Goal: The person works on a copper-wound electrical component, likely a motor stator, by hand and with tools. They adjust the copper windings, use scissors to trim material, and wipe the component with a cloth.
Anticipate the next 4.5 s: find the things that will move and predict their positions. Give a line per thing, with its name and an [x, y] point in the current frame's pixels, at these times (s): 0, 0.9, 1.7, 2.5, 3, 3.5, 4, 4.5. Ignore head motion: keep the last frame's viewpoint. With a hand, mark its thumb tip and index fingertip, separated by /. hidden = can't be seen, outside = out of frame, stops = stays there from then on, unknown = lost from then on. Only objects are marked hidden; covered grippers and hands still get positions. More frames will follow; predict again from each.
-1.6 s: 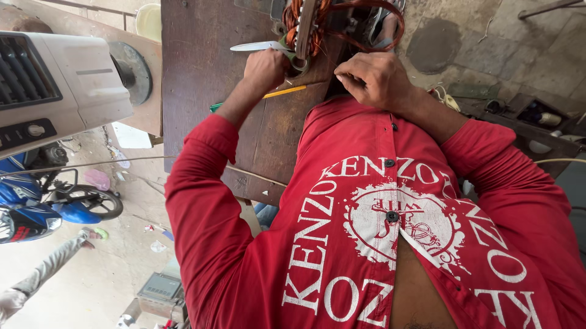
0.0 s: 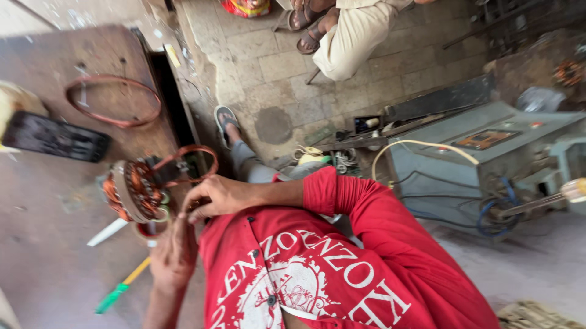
left hand: [185, 228]/[179, 216] [23, 245]/[3, 239] [133, 197]/[120, 174] [135, 196]/[117, 174] [140, 201]/[120, 178] [141, 201]/[127, 182] [132, 199]/[124, 183] [130, 200]/[122, 183]
right hand: [189, 224]/[182, 217] [203, 148]/[202, 141] [145, 194]/[146, 189] [145, 189]/[150, 185] [150, 193]/[151, 189] [149, 193]/[151, 188] [151, 190]/[152, 188] [155, 193]/[153, 186]

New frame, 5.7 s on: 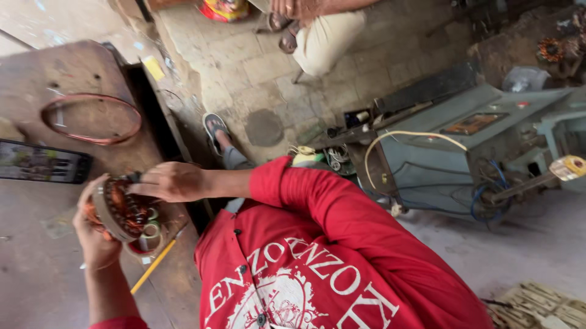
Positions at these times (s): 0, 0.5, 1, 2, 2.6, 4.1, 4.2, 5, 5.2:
copper-wound motor stator: [116, 208] [121, 217] [116, 191] [91, 187] [119, 209] [125, 207] [126, 214] [113, 215] [122, 214]
left hand: [130, 211]/[105, 183] [127, 210]/[109, 186] [108, 183]/[101, 161] [91, 187]/[83, 177] [120, 222]/[105, 206] [126, 217]/[114, 203] [128, 222]/[118, 213] [99, 222]/[100, 215] [109, 196]/[100, 175]
right hand: [147, 199]/[130, 193] [155, 202]/[130, 198] [151, 176]/[126, 173] [155, 165]/[149, 173] [163, 184]/[158, 173] [144, 194]/[143, 189] [144, 199]/[138, 192] [125, 211]/[131, 198] [138, 198]/[142, 190]

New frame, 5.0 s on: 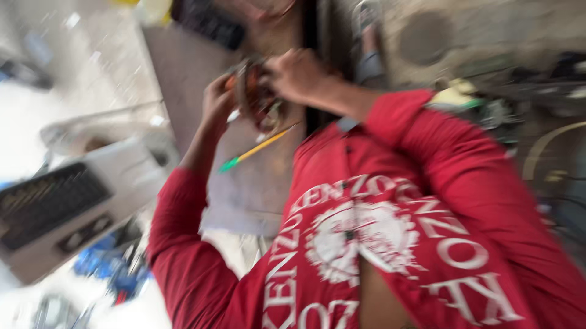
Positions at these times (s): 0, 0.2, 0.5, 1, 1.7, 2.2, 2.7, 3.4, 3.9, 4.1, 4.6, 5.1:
copper-wound motor stator: [249, 89] [252, 93] [255, 89] [267, 87] [258, 74] stops
loose copper winding coil: hidden hidden hidden hidden hidden hidden [310, 50] [318, 65] [332, 62] [327, 60] [326, 59] [325, 67]
left hand: [239, 90]/[241, 82] [250, 69]/[247, 43] [256, 81]/[256, 53] [258, 78]/[248, 41] [260, 71]/[246, 47] [254, 65]/[250, 45] [254, 103]/[227, 82] [273, 111]/[269, 99] [342, 94]/[350, 90] [321, 101]/[335, 94] [321, 91]/[324, 77] [340, 90]/[351, 88]
right hand: [260, 88]/[267, 76] [273, 79]/[278, 71] [270, 75]/[275, 63] [316, 86]/[312, 70] [283, 63]/[282, 45] [267, 63]/[275, 45] [284, 91]/[275, 81] [333, 69]/[333, 46] [355, 62]/[353, 49] [342, 103]/[329, 85] [351, 74]/[353, 64] unknown

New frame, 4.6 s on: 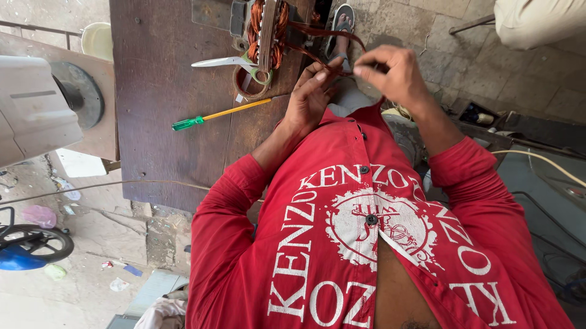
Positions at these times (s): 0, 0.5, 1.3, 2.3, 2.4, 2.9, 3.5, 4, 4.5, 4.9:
copper-wound motor stator: [268, 32] [268, 32] [268, 32] [286, 26] [289, 26] [285, 23] [284, 21] [284, 23] [284, 28] [289, 29]
loose copper winding coil: [330, 48] [323, 55] [309, 67] hidden hidden hidden hidden hidden hidden hidden
left hand: [320, 77]/[323, 64] [336, 83]/[345, 85] [262, 75]/[270, 73] [256, 14]/[264, 0] [270, 16]/[272, 1] [277, 18]/outside [279, 19]/outside [273, 20]/outside [274, 18]/[276, 1] [283, 18]/outside

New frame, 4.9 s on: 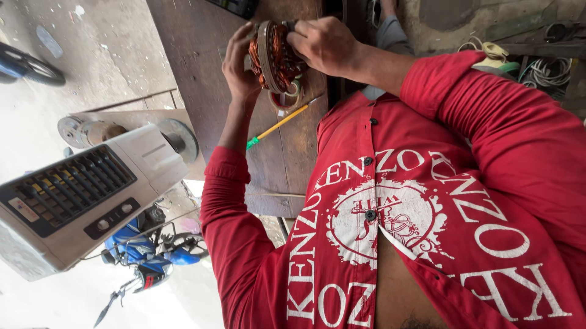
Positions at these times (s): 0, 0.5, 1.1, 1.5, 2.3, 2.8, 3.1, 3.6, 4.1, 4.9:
copper-wound motor stator: [272, 57] [278, 52] [268, 54] [265, 47] [276, 49] [276, 59] [279, 53] [280, 60] [263, 62] [276, 58]
left hand: [270, 45]/[255, 30] [261, 46]/[249, 46] [256, 49]/[249, 48] [259, 63]/[250, 54] [274, 67]/[276, 51] [273, 75]/[275, 66] [271, 62]/[276, 48] [273, 76]/[279, 63] [265, 71]/[265, 57] [279, 71]/[274, 49]
right hand: [294, 44]/[294, 40] [297, 39]/[295, 32] [290, 47]/[282, 39] [297, 69]/[282, 26] [302, 60]/[306, 53] [301, 64]/[289, 55] [304, 49]/[293, 41] [311, 68]/[305, 64] [289, 69]/[284, 57] [292, 64]/[292, 55]

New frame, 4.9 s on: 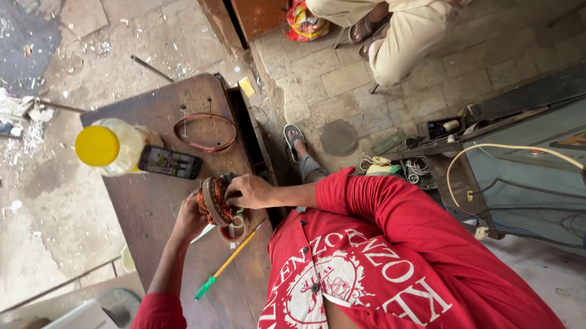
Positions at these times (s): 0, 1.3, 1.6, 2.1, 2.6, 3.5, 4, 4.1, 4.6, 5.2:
left hand: [219, 210]/[214, 195] [226, 217]/[218, 208] [231, 222]/[223, 209] [239, 227]/[210, 204] [236, 225]/[208, 209] [206, 211]/[192, 199] [221, 199]/[213, 186] [219, 204]/[210, 187] [219, 212]/[199, 190] [186, 184]/[194, 170]
right hand: [228, 203]/[228, 197] [234, 209]/[233, 203] [244, 206]/[245, 200] [241, 212]/[226, 208] [250, 209]/[227, 209] [223, 204]/[221, 194] [229, 200]/[227, 191] [226, 200]/[227, 195] [223, 197]/[226, 187] [215, 191]/[214, 169]

